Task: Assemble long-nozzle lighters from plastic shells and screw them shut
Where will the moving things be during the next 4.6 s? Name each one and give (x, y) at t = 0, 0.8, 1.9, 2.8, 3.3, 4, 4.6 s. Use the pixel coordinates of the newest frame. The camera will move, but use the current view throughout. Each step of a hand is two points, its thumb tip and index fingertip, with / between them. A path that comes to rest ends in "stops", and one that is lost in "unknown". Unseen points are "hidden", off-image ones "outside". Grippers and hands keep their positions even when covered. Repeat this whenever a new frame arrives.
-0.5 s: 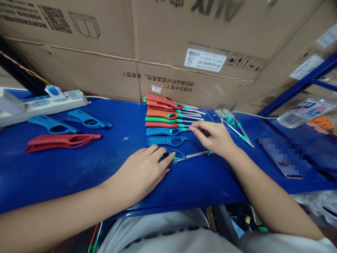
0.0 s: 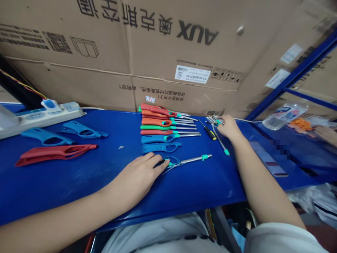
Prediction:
small clear gas tank: hidden hidden hidden (165, 131) (160, 148) (164, 160) (159, 151)
left hand: (155, 170)/(169, 162) (159, 170)/(172, 162) (160, 169)/(173, 162) (167, 153)/(168, 141) (165, 150)/(169, 149) (170, 166)/(170, 162) (169, 154)/(165, 157)
right hand: (219, 123)/(214, 119) (214, 126)/(206, 123) (208, 124)/(206, 122) (180, 136)/(175, 136) (170, 166)/(162, 168) (173, 159)/(169, 158) (173, 158)/(171, 149)

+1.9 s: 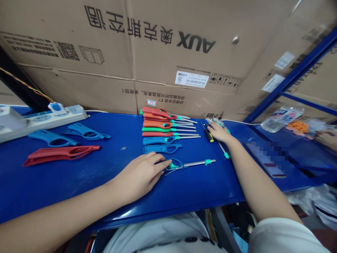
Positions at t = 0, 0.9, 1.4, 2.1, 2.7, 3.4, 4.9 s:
small clear gas tank: hidden (166, 133) (161, 149) (165, 160) (160, 152) stops
left hand: (161, 170)/(173, 163) (168, 154)/(169, 143) (166, 151)/(170, 150) (170, 166)/(170, 163) (170, 154)/(166, 158) (168, 153)/(165, 154) (168, 154)/(166, 152)
right hand: (208, 126)/(205, 125) (181, 138)/(175, 137) (171, 166)/(163, 168) (173, 160)/(170, 158) (173, 158)/(172, 150) (169, 160)/(173, 162) (170, 156)/(170, 155)

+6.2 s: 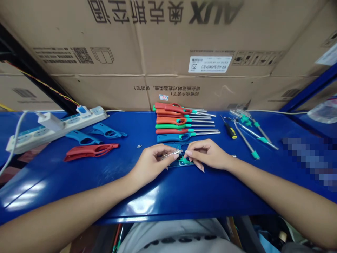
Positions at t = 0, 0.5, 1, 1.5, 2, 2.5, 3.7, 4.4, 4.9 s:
right hand: (185, 153)/(189, 161) (186, 150)/(184, 155) (188, 154)/(185, 150) (185, 156)/(184, 156) (185, 155)/(184, 154) (186, 152)/(186, 154) (186, 157)/(188, 158) (184, 153)/(190, 156) (184, 157)/(190, 157)

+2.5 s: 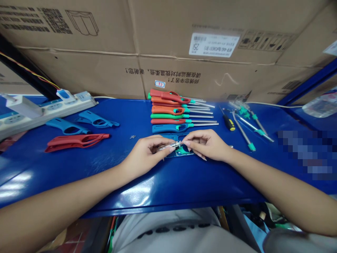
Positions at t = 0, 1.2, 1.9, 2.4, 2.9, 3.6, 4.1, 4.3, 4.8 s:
right hand: (183, 144)/(183, 146) (183, 148)/(185, 150) (182, 145)/(187, 147) (181, 149)/(187, 149) (181, 150)/(187, 149) (181, 151)/(186, 149) (182, 144)/(187, 149) (182, 142)/(186, 149) (181, 147)/(185, 148)

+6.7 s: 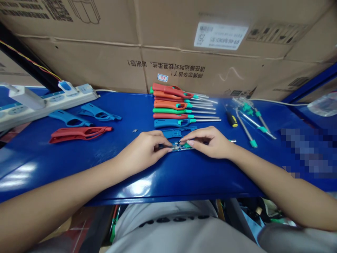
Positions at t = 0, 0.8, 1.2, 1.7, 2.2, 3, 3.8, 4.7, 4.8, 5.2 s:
small clear gas tank: (170, 147) (169, 147) (168, 147) (170, 146) (171, 139) stops
left hand: (171, 149)/(175, 148) (171, 148)/(172, 149) (170, 148)/(172, 149) (171, 148)/(173, 148) (171, 142)/(176, 131) (165, 135)/(175, 130) (170, 148)/(185, 145) (173, 151)/(185, 145) (172, 151)/(184, 146) (171, 150)/(182, 145)
right hand: (187, 144)/(180, 143) (187, 153)/(175, 151) (188, 151)/(177, 148) (197, 136)/(189, 134) (197, 127)/(198, 128) (193, 136)/(192, 132) (191, 144)/(188, 146) (191, 146)/(188, 147) (191, 147)/(188, 147) (193, 150)/(188, 150)

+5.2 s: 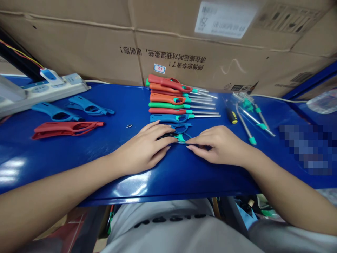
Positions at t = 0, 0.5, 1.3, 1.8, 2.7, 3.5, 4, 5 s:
blue plastic shell half: (174, 127) (174, 127) (172, 128) (174, 125) (177, 130) (174, 137) (174, 138) (176, 132)
left hand: (168, 147)/(179, 142) (168, 147)/(179, 141) (160, 133)/(166, 127) (165, 137)/(169, 122) (167, 138)/(172, 124) (167, 144)/(170, 134) (163, 144)/(169, 135) (167, 139)/(168, 132)
right hand: (191, 148)/(186, 147) (190, 148)/(187, 150) (194, 133)/(184, 132) (194, 126)/(194, 126) (188, 138)/(185, 125) (183, 144)/(180, 133) (185, 145)/(180, 133) (192, 137)/(194, 132)

